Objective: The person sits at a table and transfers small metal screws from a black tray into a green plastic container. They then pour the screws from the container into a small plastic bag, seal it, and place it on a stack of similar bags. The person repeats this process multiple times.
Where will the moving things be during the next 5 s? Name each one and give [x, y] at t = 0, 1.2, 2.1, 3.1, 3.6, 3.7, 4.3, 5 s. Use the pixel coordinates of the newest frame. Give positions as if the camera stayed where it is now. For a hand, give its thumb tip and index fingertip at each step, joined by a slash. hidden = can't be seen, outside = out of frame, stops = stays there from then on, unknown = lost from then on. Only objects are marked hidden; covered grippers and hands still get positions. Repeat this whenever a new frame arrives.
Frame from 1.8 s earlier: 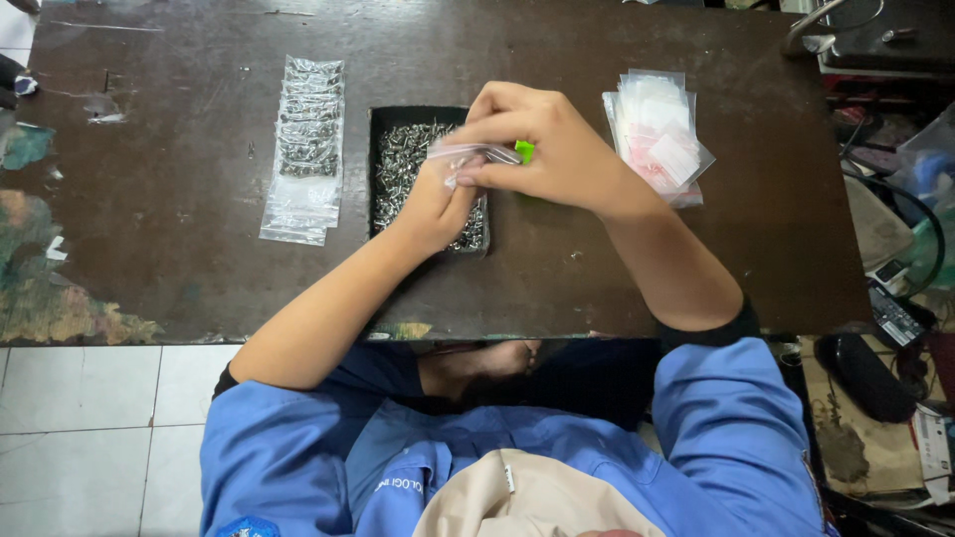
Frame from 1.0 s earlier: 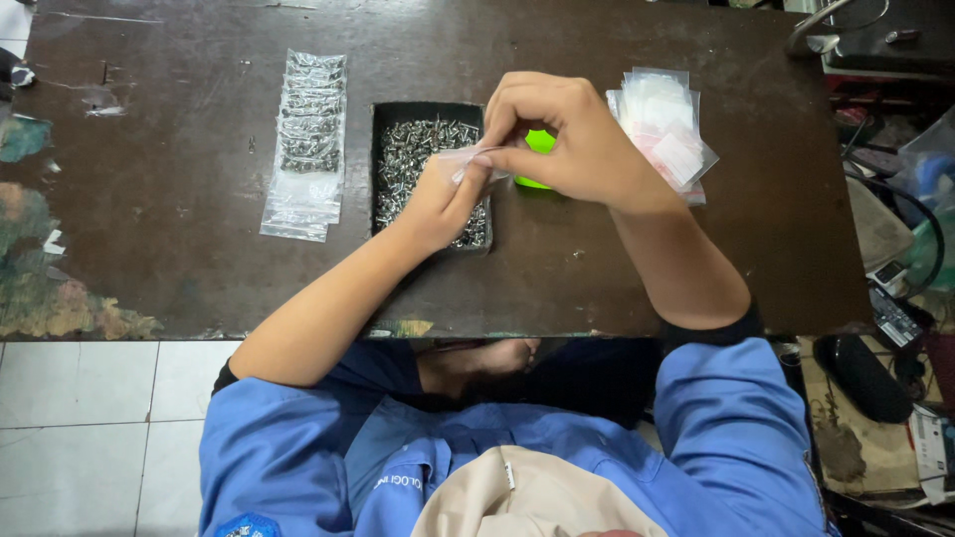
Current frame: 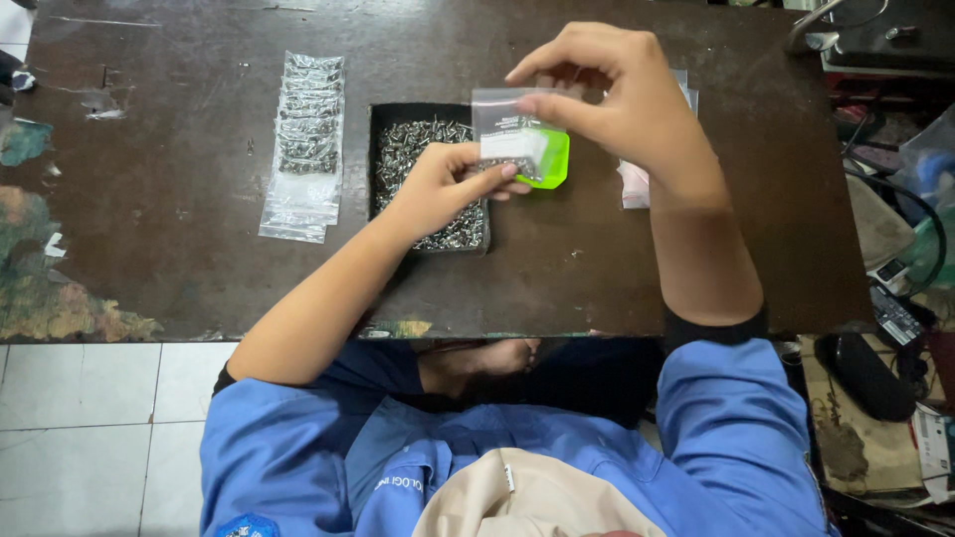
small clear zip bag of screws: [510, 134] [530, 165] [301, 167] [291, 208] [303, 214] stops
left hand: [514, 175]/[528, 163] [490, 185]/[514, 154] [309, 175]/[299, 179] [305, 184]/[303, 161] [330, 142]/[322, 94] [342, 146]/[339, 103] [356, 126]/[333, 78] [399, 73]/[408, 20]
right hand: [516, 106]/[514, 87] [513, 153]/[507, 148] [341, 161]/[352, 148] [404, 103]/[366, 115] [525, 113]/[483, 122] [545, 109]/[511, 113] [508, 197]/[493, 120] [424, 233]/[423, 234]

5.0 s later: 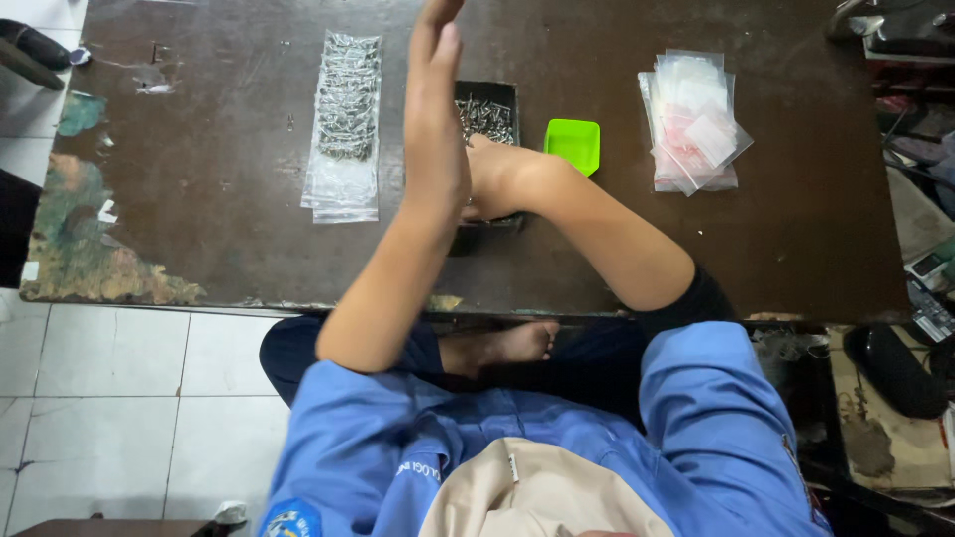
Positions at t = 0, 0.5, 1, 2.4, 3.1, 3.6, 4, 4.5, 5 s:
handful of small metal screws: hidden hidden [462, 169] [446, 191] [469, 177] [468, 182] [462, 201] [467, 190] [468, 187]
left hand: [450, 38]/outside [402, 172]/[382, 129] [426, 149]/[443, 119] [415, 176]/[415, 128] [444, 152]/[458, 115] [448, 158]/[444, 122] [427, 153]/[447, 126] [443, 150]/[454, 119] [448, 160]/[455, 120]
right hand: [454, 210]/[452, 212] [465, 174]/[463, 167] [466, 182]/[452, 174] [469, 141]/[468, 143] [496, 149]/[483, 149] [551, 122]/[567, 100] [460, 167]/[449, 138] [478, 160]/[472, 164] [549, 119]/[553, 121]

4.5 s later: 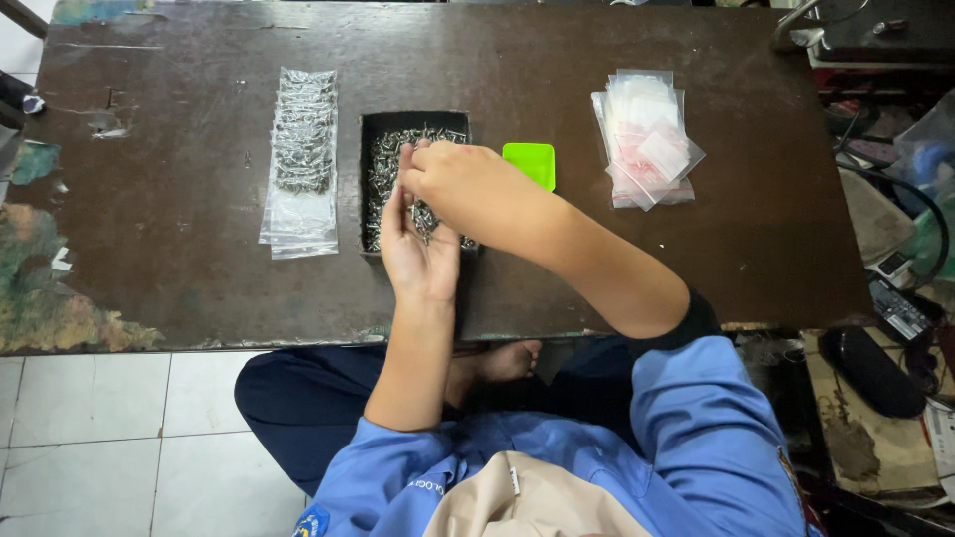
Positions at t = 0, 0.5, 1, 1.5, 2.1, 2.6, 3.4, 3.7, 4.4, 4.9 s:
left hand: [395, 182]/[404, 151] [402, 191]/[408, 151] [402, 192]/[408, 152] [389, 194]/[400, 151] [391, 191]/[415, 157] [400, 195]/[416, 158] [399, 195]/[419, 153] [384, 202]/[407, 155] [389, 182]/[403, 154] [381, 187]/[395, 156]
right hand: [431, 189]/[425, 194] [496, 146]/[500, 148] [556, 126]/[526, 106] [472, 143]/[422, 32] [438, 198]/[442, 198] [560, 130]/[551, 137] [535, 126]/[522, 94] [452, 220]/[414, 208] [425, 206]/[415, 210] [438, 203]/[434, 201]

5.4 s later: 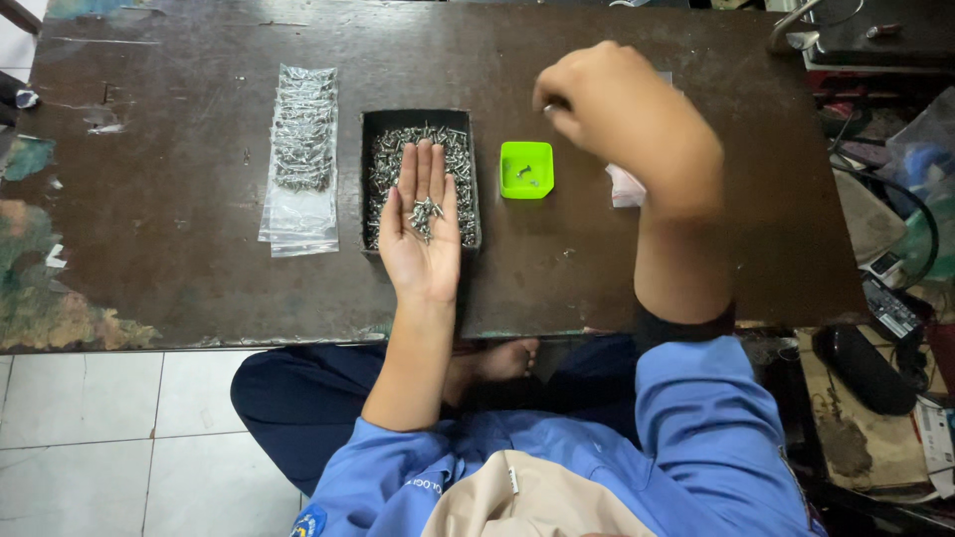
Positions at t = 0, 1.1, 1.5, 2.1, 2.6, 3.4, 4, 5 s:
handful of small metal screws: [424, 216] [422, 217] [423, 222] [424, 230] [423, 227] [424, 227] [424, 227] [420, 240]
left hand: [396, 189]/[409, 149] [394, 192]/[403, 150] [386, 178]/[408, 152] [390, 191]/[409, 155] [397, 194]/[414, 154] [399, 194]/[413, 153] [399, 195]/[415, 153] [360, 186]/[403, 158]
right hand: [560, 113]/[545, 110] [495, 135]/[483, 114] [422, 192]/[414, 204] [440, 196]/[436, 202] [547, 117]/[540, 122] [562, 117]/[529, 119] [557, 117]/[527, 113] [413, 197]/[411, 198]

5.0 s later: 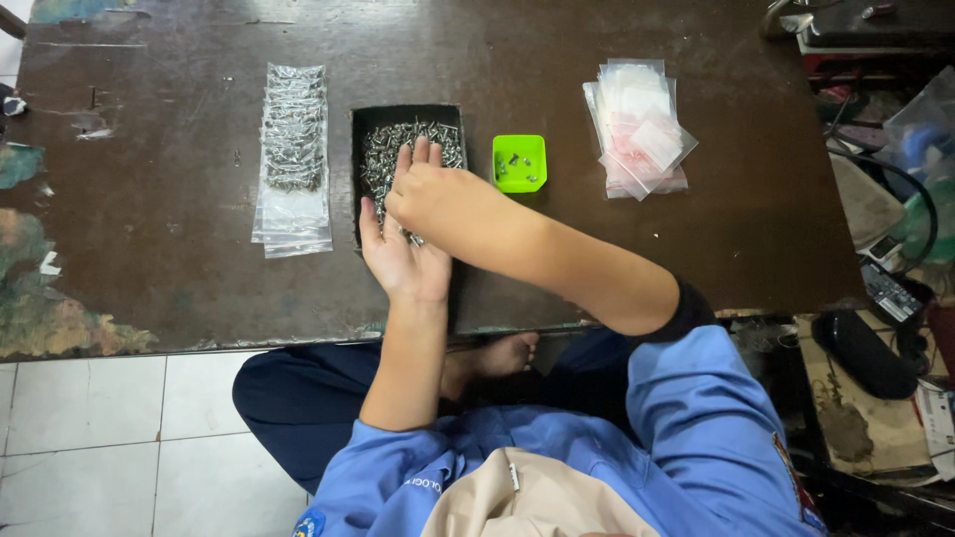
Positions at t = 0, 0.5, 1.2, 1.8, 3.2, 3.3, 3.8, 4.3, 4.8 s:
left hand: [351, 183]/[393, 153] [367, 180]/[396, 158] [384, 190]/[412, 150] [385, 192]/[410, 151] [351, 207]/[376, 158] [364, 199]/[380, 151] [383, 193]/[399, 150] stops
right hand: [405, 193]/[403, 193] [415, 190]/[412, 200] [504, 166]/[488, 164] [558, 114]/[542, 122] [408, 200]/[397, 184] [408, 211]/[408, 216] [438, 201]/[431, 196] [565, 117]/[541, 125] [565, 104]/[526, 101]

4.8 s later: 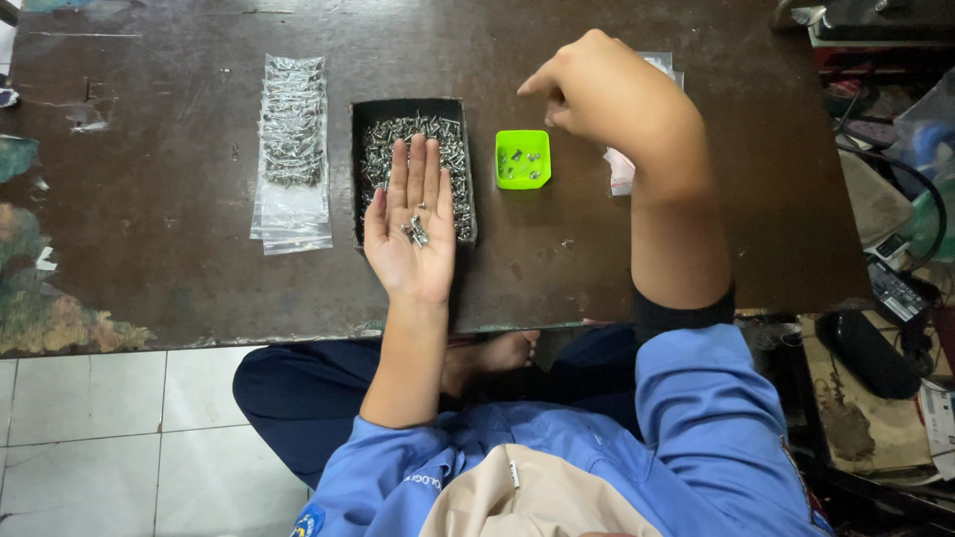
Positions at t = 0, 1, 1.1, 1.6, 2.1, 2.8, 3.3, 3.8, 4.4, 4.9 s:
right hand: [568, 100]/[528, 97] [450, 202]/[398, 182] [430, 225]/[397, 211] [380, 225]/[373, 204] [437, 187]/[424, 146] [500, 121]/[508, 121] [550, 96]/[547, 89] [552, 104]/[532, 73] [532, 129]/[527, 99] [487, 125]/[477, 107]

